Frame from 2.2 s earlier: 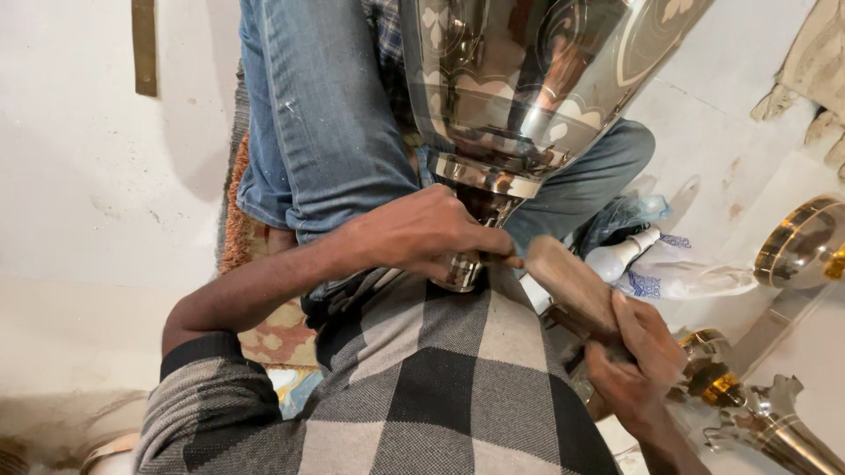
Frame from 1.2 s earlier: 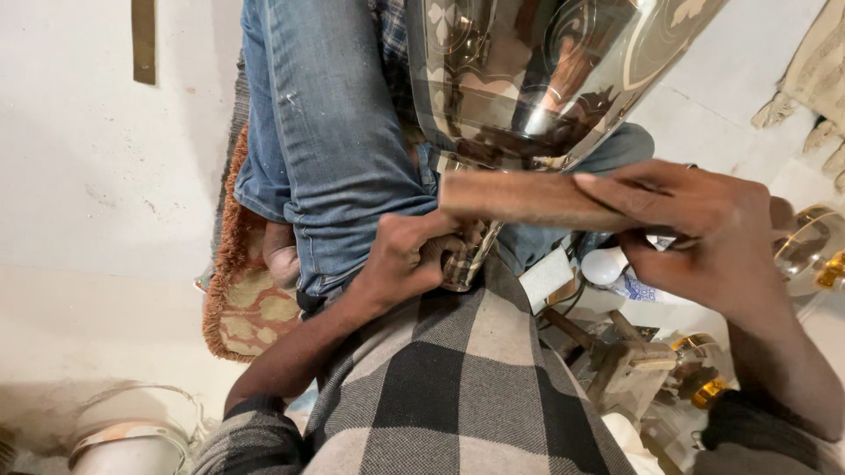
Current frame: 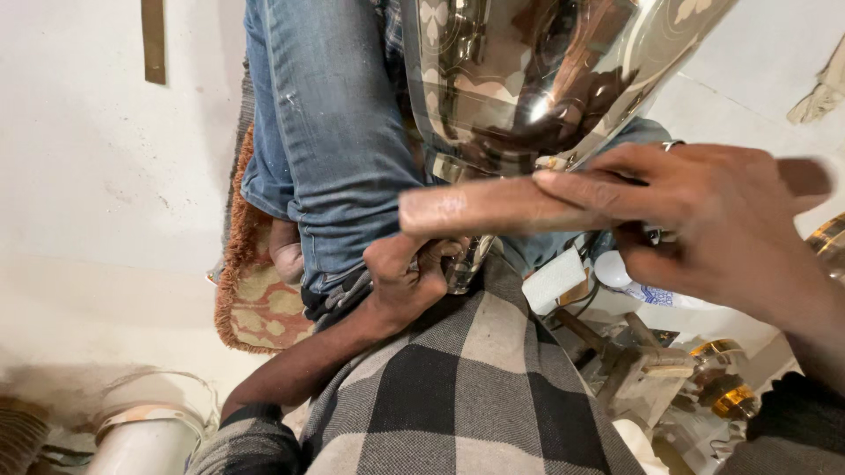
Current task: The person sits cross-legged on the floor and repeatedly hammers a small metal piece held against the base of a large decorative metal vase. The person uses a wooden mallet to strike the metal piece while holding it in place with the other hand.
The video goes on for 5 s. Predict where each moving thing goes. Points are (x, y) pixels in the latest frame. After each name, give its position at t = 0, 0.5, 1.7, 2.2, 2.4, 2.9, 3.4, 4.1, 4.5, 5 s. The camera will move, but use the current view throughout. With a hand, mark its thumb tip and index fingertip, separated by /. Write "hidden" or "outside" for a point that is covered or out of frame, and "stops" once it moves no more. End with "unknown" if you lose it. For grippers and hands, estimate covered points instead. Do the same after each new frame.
wooden mallet stick: (607, 198) (600, 195) (560, 319) (538, 318) (535, 280) (525, 282) (531, 322) (530, 295) (529, 306) (565, 268)
small metal chisel: (460, 235) (465, 235) (497, 270) (512, 276) (519, 280) (509, 285) (504, 295) (507, 286) (499, 287) (467, 212)
left hand: (446, 235)/(457, 221) (445, 236)/(463, 217) (457, 253)/(512, 264) (482, 259)/(520, 283) (476, 260)/(524, 279) (485, 269)/(520, 285) (480, 277)/(506, 292) (485, 264)/(514, 285) (477, 263)/(494, 277) (466, 224)/(489, 204)
right hand: (618, 229)/(567, 165) (628, 236)/(584, 154) (563, 346)/(599, 320) (531, 332)/(570, 308) (512, 301)/(528, 290) (499, 292)/(516, 287) (510, 298)/(522, 298) (517, 297)/(524, 294) (523, 302)/(535, 306) (526, 280)/(541, 269)

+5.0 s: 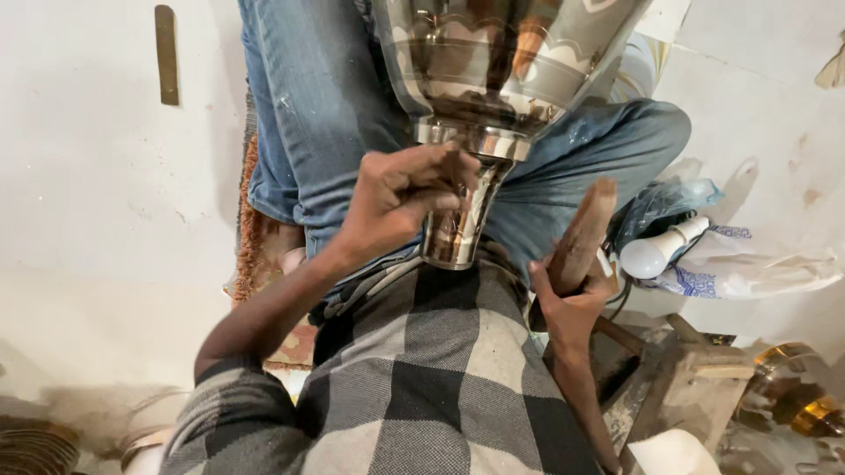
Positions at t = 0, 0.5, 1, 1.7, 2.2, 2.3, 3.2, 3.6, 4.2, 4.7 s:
wooden mallet stick: (578, 247) (533, 148) (599, 135) (603, 158) (581, 111) (583, 133) (588, 194) (553, 201) (569, 214) (630, 174)
small metal chisel: (456, 178) (444, 198) (455, 201) (445, 207) (446, 199) (447, 198) (506, 171) (517, 174) (510, 170) (499, 163)
left hand: (457, 192)/(477, 165) (431, 205)/(443, 174) (437, 210)/(458, 184) (442, 213)/(457, 185) (437, 207)/(446, 177) (434, 209)/(446, 180) (479, 183)/(516, 142) (461, 202)/(524, 157) (461, 199)/(519, 148) (463, 211)/(506, 140)
right hand: (537, 264)/(553, 250) (569, 201)/(548, 114) (635, 190)/(590, 108) (628, 192)/(567, 119) (612, 170)/(552, 71) (616, 175)/(548, 118) (556, 231)/(582, 184) (544, 240)/(577, 190) (576, 242)/(601, 197) (611, 232)/(630, 174)

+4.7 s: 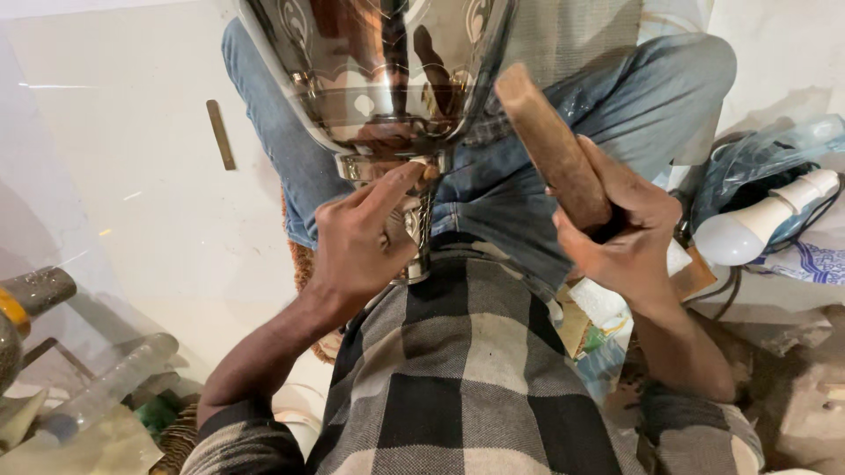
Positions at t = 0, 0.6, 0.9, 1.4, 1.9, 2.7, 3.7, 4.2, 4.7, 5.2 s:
wooden mallet stick: (565, 165) (541, 182) (536, 151) (523, 165) (555, 236) (520, 250) (547, 241) (528, 207) (495, 138) (478, 121)
small metal chisel: (420, 181) (400, 192) (406, 184) (414, 190) (448, 199) (451, 199) (445, 199) (425, 188) (379, 188) (365, 197)
left hand: (398, 232)/(413, 159) (391, 229)/(395, 165) (388, 222)/(400, 163) (389, 227)/(408, 174) (398, 222)/(450, 184) (406, 192)/(454, 180) (405, 197)/(452, 184) (392, 213)/(429, 172) (371, 200)/(369, 165) (367, 191)/(357, 173)
right hand: (563, 233)/(557, 167) (560, 205)/(537, 138) (563, 204)/(548, 128) (550, 219)/(528, 147) (541, 267)/(555, 220) (527, 288)/(539, 231) (536, 266)/(561, 218) (555, 250)/(567, 194) (536, 183)/(471, 127) (537, 167)/(450, 94)

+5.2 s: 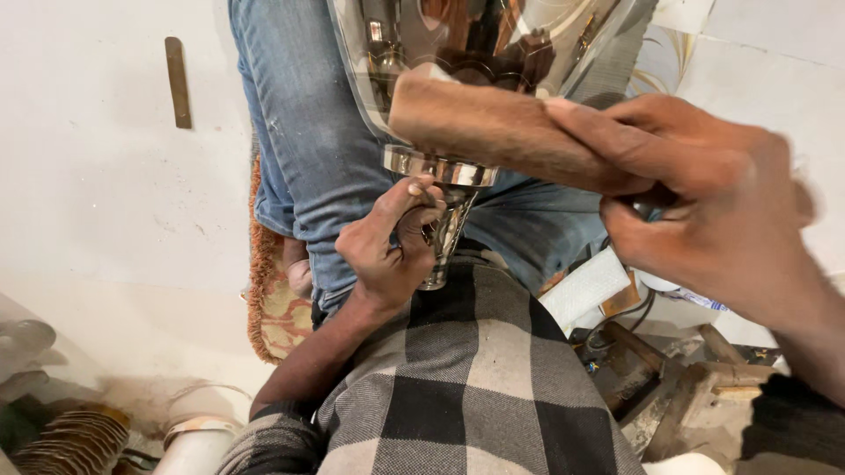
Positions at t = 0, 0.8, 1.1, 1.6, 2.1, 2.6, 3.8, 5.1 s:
wooden mallet stick: (581, 149) (539, 252) (550, 258) (612, 250) (573, 162) (570, 123) (567, 229) (573, 219)
small metal chisel: (421, 198) (488, 213) (486, 221) (489, 213) (431, 189) (405, 196) (462, 206) (470, 206)
left hand: (420, 192)/(422, 173) (444, 199)/(495, 204) (445, 198)/(491, 207) (438, 205)/(488, 197) (416, 200)/(427, 165) (409, 197)/(397, 178) (427, 223)/(474, 189) (437, 213)/(476, 195)
right hand: (622, 201)/(568, 118) (533, 291)/(560, 237) (548, 282)/(575, 251) (569, 264)/(593, 234) (622, 203)/(571, 140) (606, 182)/(492, 103) (595, 264)/(607, 205) (597, 254)/(617, 204)

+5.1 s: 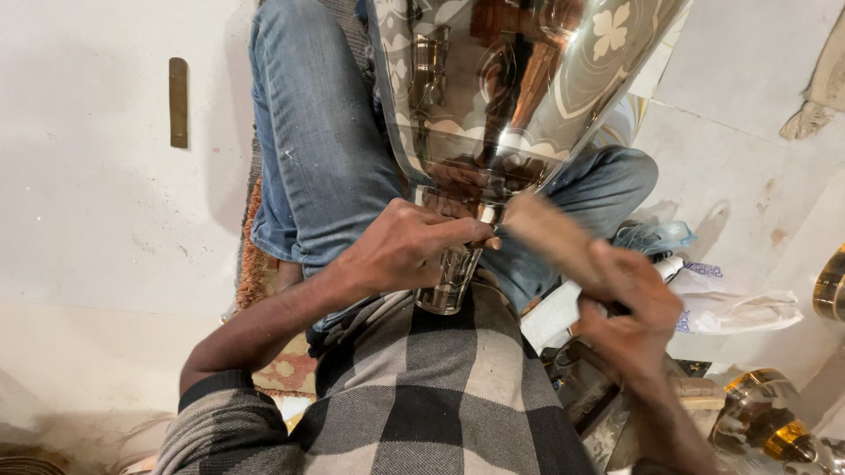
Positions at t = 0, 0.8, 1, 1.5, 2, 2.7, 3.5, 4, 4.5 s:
wooden mallet stick: (572, 255) (560, 168) (551, 159) (497, 147) (480, 171) (514, 179) (521, 179) (509, 179) (497, 194)
small metal chisel: (481, 240) (434, 224) (431, 222) (432, 223) (426, 210) (339, 160) (349, 155) (406, 206) (416, 219)
left hand: (447, 245)/(488, 231) (428, 228)/(434, 209) (431, 233)/(432, 209) (430, 233)/(428, 208) (432, 228)/(431, 199) (357, 170)/(347, 141) (359, 160)/(353, 133) (420, 226)/(413, 193) (426, 234)/(420, 206)
right hand: (590, 285)/(612, 245) (602, 206)/(527, 148) (600, 195)/(506, 143) (542, 215)/(472, 115) (515, 234)/(448, 132) (535, 189)/(476, 116) (551, 190)/(483, 113) (511, 231)/(489, 133) (540, 235)/(478, 148)

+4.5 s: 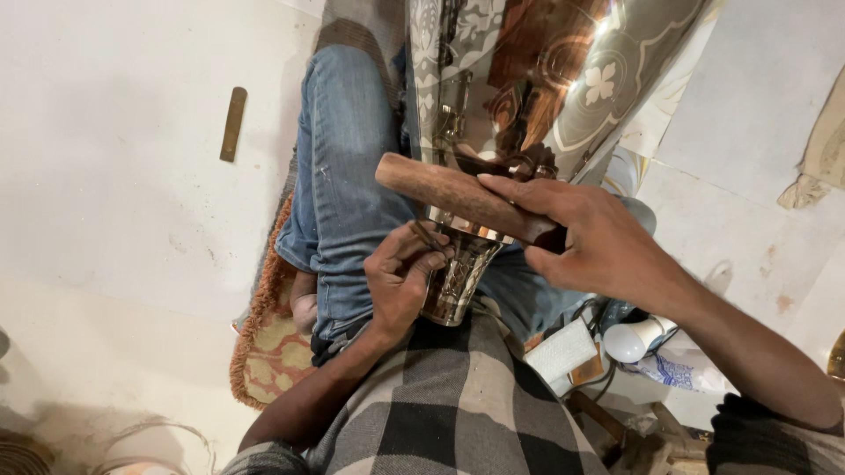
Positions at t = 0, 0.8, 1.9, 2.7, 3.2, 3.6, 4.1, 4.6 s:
wooden mallet stick: (502, 214) (554, 201) (573, 321) (489, 282) (442, 303) (441, 306) (469, 293) (511, 255)
small metal chisel: (428, 237) (443, 246) (487, 282) (402, 192) (420, 228) (408, 234) (390, 242) (418, 237)
left hand: (436, 252)/(433, 226) (439, 253)/(448, 235) (460, 273)/(497, 271) (413, 202)/(413, 180) (441, 222)/(432, 213) (458, 238)/(422, 215) (410, 247)/(401, 239) (426, 259)/(425, 227)
right hand: (538, 253)/(488, 173) (564, 225)/(498, 175) (575, 332)/(593, 303) (485, 304)/(493, 281) (454, 322)/(459, 293) (457, 320)/(456, 289) (473, 326)/(471, 284) (533, 300)/(514, 227)

